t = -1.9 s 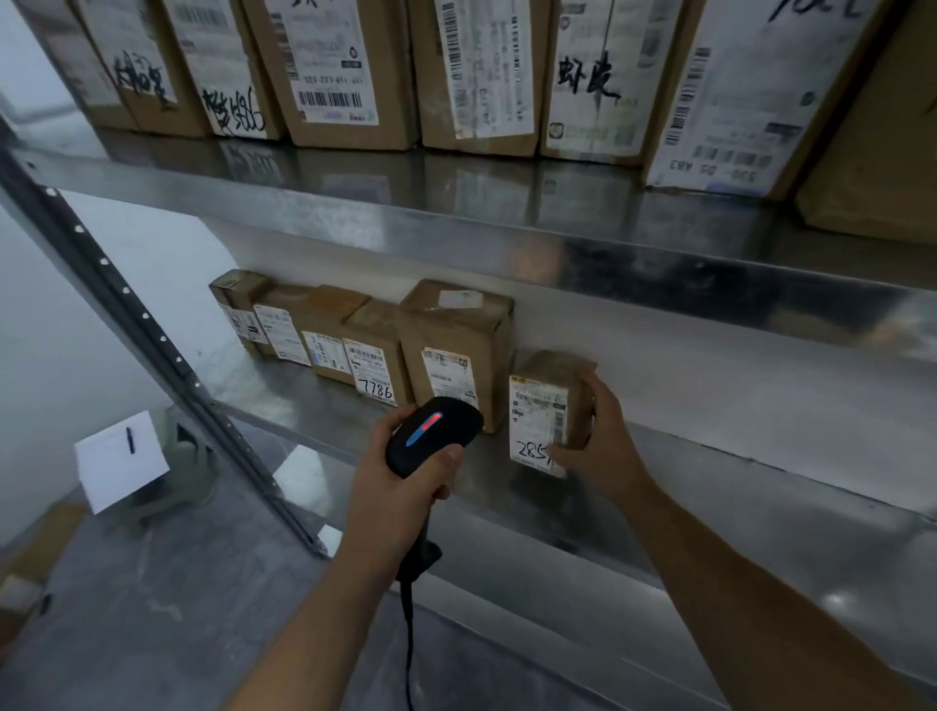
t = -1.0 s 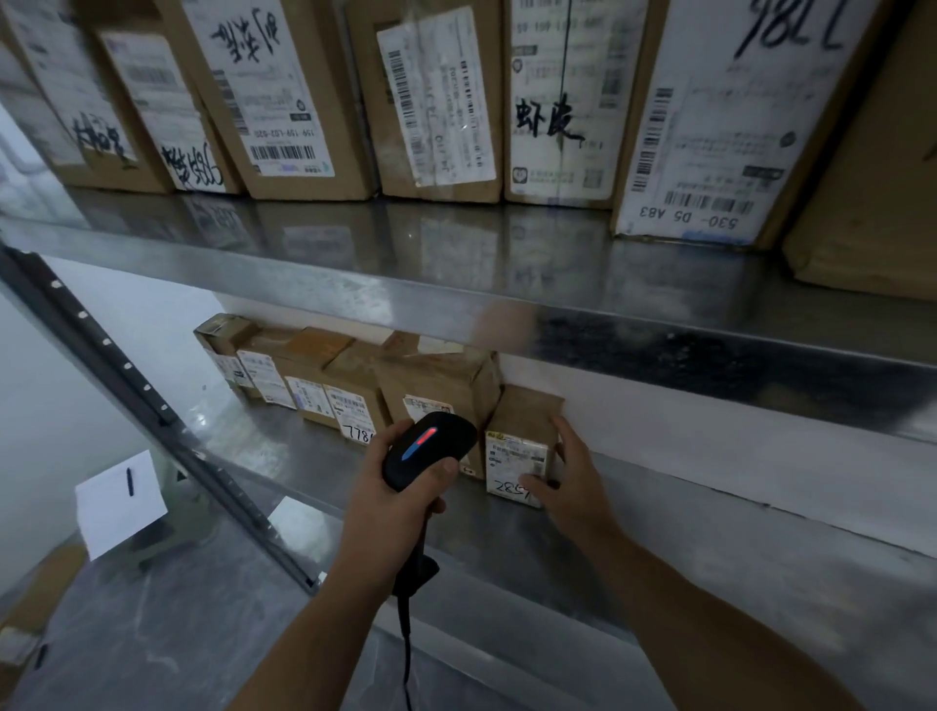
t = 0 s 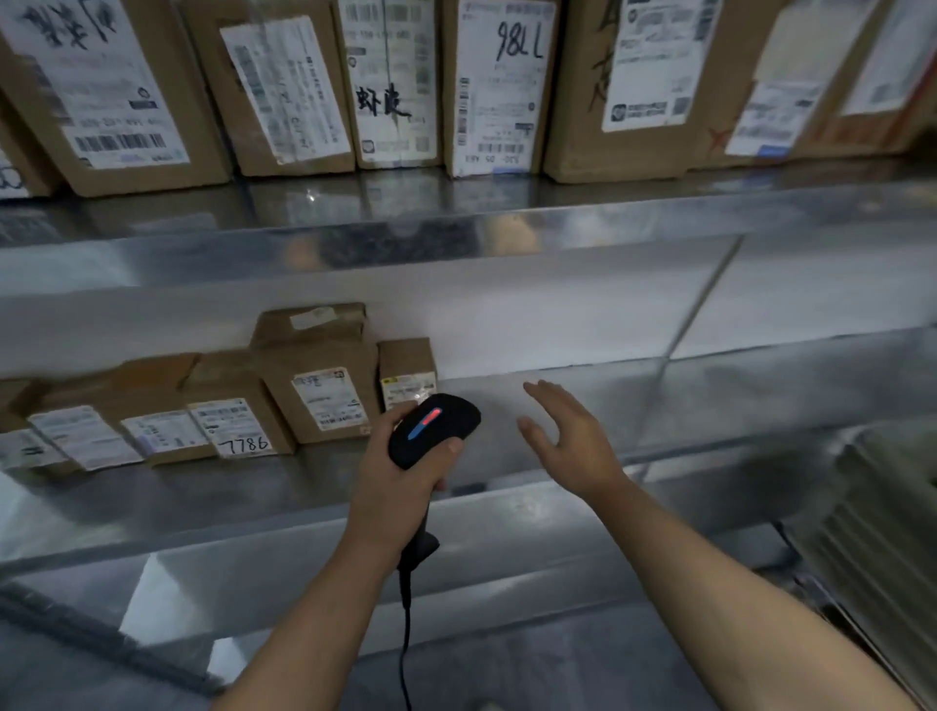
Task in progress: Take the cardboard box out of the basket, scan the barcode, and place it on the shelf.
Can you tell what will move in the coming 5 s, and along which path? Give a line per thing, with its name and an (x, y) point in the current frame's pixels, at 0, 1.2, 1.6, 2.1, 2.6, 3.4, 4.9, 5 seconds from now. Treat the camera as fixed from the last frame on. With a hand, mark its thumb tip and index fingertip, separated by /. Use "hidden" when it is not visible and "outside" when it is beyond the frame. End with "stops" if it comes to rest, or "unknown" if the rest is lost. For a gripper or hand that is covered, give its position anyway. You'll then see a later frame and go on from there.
black handheld barcode scanner: (432, 430) outside outside outside outside outside outside outside
left hand: (453, 442)/(426, 405) outside outside outside outside outside outside outside
right hand: (522, 421)/(526, 387) outside outside outside outside outside outside outside

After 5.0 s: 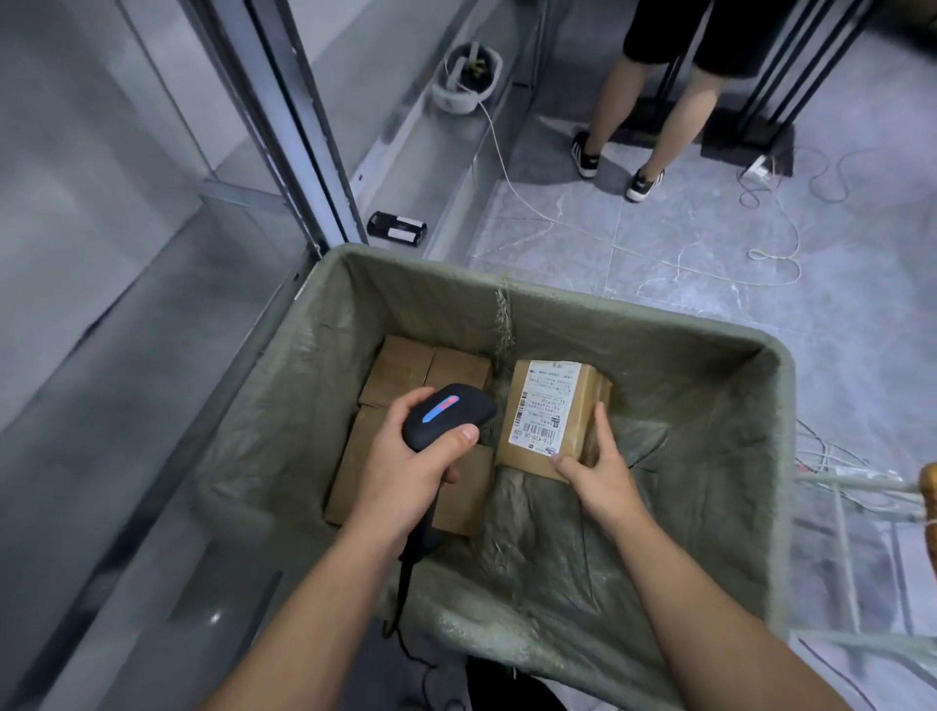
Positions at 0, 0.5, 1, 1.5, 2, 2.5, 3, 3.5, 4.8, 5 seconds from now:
black handheld barcode scanner: (447, 415) (328, 533) outside outside outside outside hidden hidden hidden hidden
cardboard box with densely printed white label: (552, 418) (488, 420) (407, 492) (437, 483) (378, 505) outside hidden hidden hidden hidden
left hand: (476, 433)/(443, 393) (362, 564)/(319, 496) outside outside outside outside unknown
right hand: (547, 457)/(599, 399) (479, 484)/(562, 382) (420, 568)/(525, 422) (461, 538)/(548, 408) (424, 534)/(469, 388) (188, 681)/(183, 492) outside unknown

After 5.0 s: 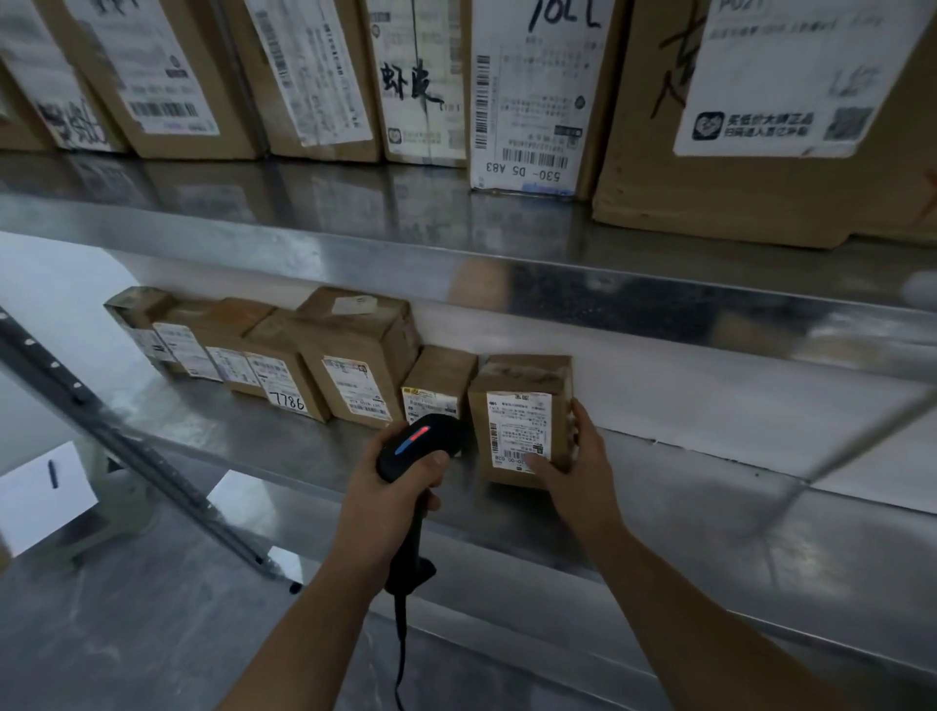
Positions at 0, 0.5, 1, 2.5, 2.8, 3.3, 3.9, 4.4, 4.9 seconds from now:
black handheld barcode scanner: (419, 446) (377, 430) (387, 424) outside outside outside outside outside outside
left hand: (444, 455)/(417, 425) (394, 438)/(378, 412) (403, 435)/(388, 405) outside outside outside outside outside outside
right hand: (527, 456)/(571, 403) (506, 449)/(552, 405) (500, 446)/(547, 402) outside outside outside outside outside outside

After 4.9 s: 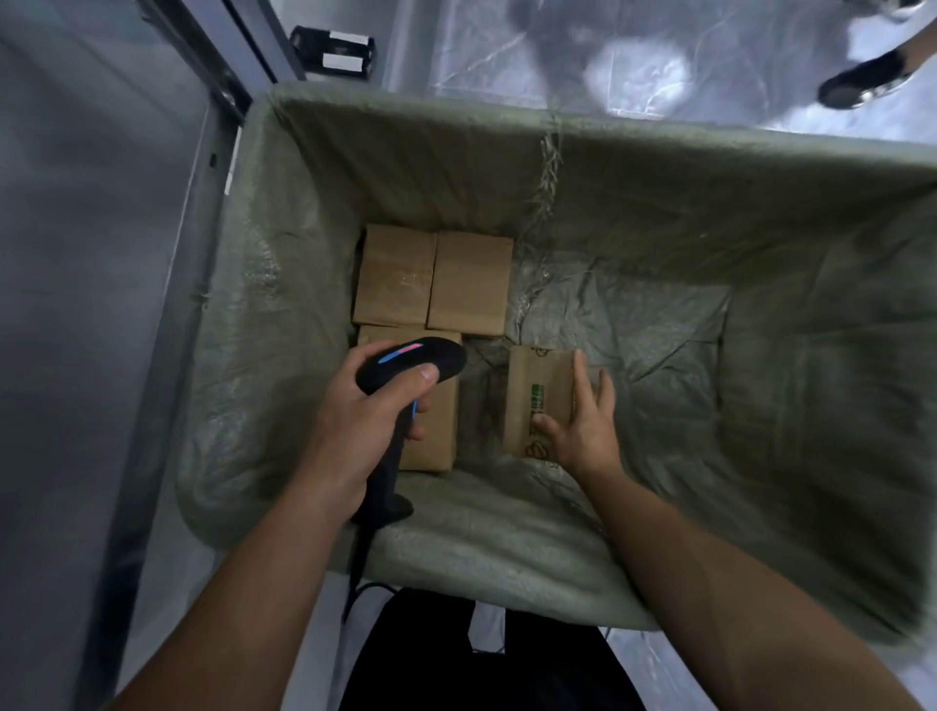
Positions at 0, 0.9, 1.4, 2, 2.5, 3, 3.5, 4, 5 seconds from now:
black handheld barcode scanner: (407, 365) (422, 384) (390, 606) outside outside outside hidden hidden outside
cardboard box marked 2151: (543, 403) (573, 378) (530, 331) (495, 580) outside outside hidden outside outside
left hand: (429, 367)/(409, 340) (452, 393)/(412, 351) (474, 640)/(362, 540) outside outside outside unknown
right hand: (535, 418)/(577, 349) (574, 399)/(640, 330) (531, 369)/(612, 222) (508, 554)/(657, 326) outside outside unknown

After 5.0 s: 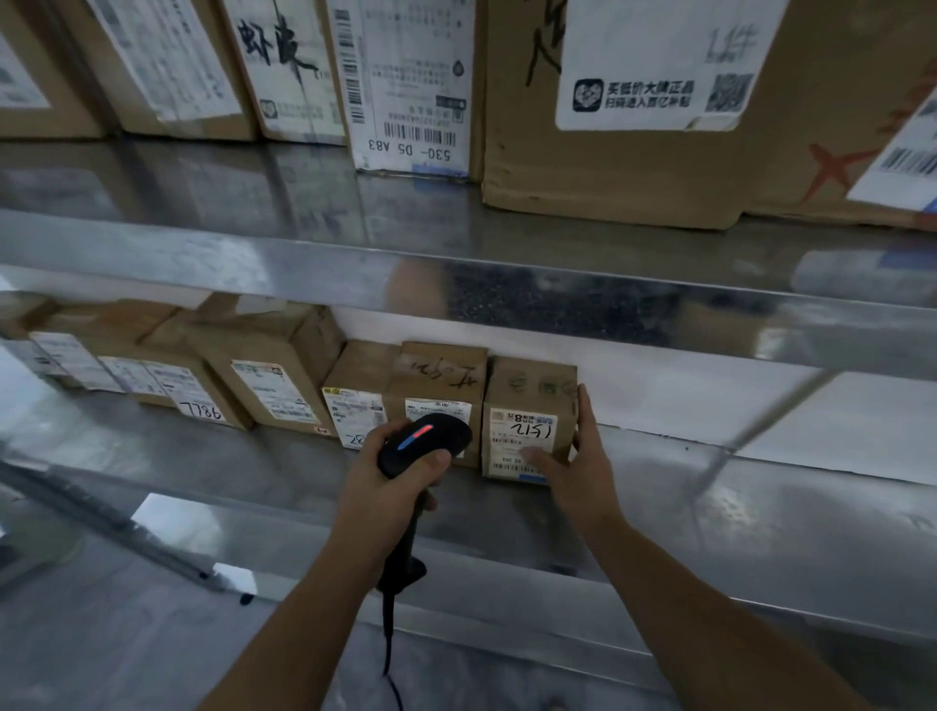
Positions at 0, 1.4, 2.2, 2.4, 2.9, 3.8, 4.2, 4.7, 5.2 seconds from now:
black handheld barcode scanner: (422, 444) outside outside outside outside outside outside outside outside
left hand: (442, 455)/(420, 423) outside outside outside outside outside outside outside outside
right hand: (526, 451)/(581, 384) outside outside outside outside outside outside outside outside

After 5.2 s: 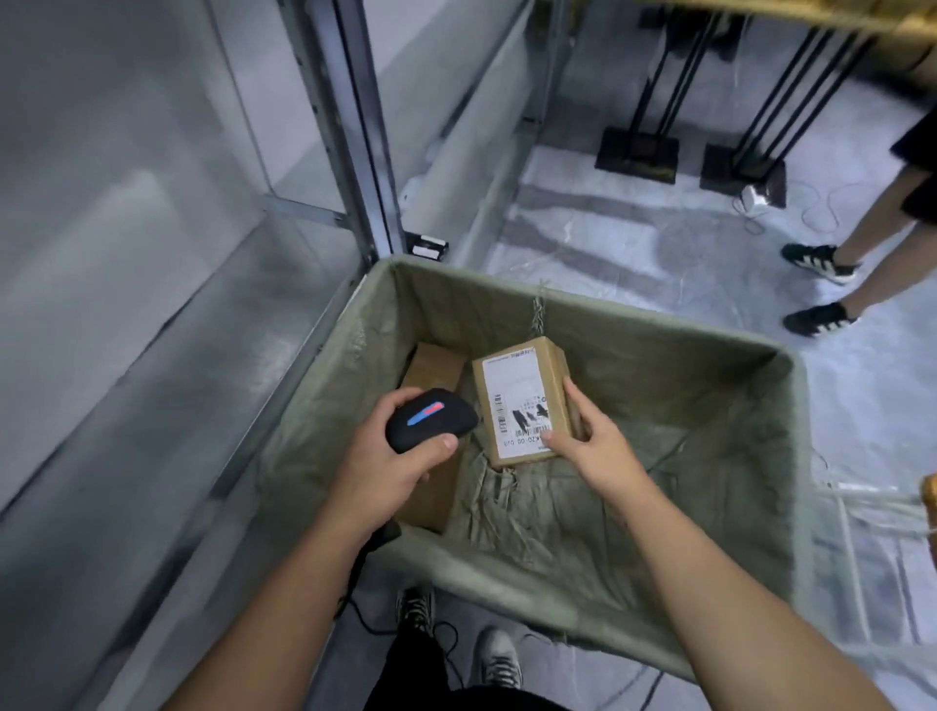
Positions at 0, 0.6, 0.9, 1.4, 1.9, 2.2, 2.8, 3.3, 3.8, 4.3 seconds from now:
black handheld barcode scanner: (430, 421) (346, 533) (229, 645) outside outside hidden hidden hidden hidden outside
cardboard box with black scribble on its label: (526, 402) (446, 394) (375, 438) (149, 613) outside outside outside outside outside outside
left hand: (461, 444)/(430, 396) (390, 581)/(350, 485) (278, 694)/(228, 593) outside outside unknown
right hand: (538, 438)/(558, 379) (482, 415)/(462, 329) (415, 463)/(393, 357) (237, 634)/(246, 487) outside outside outside outside outside outside

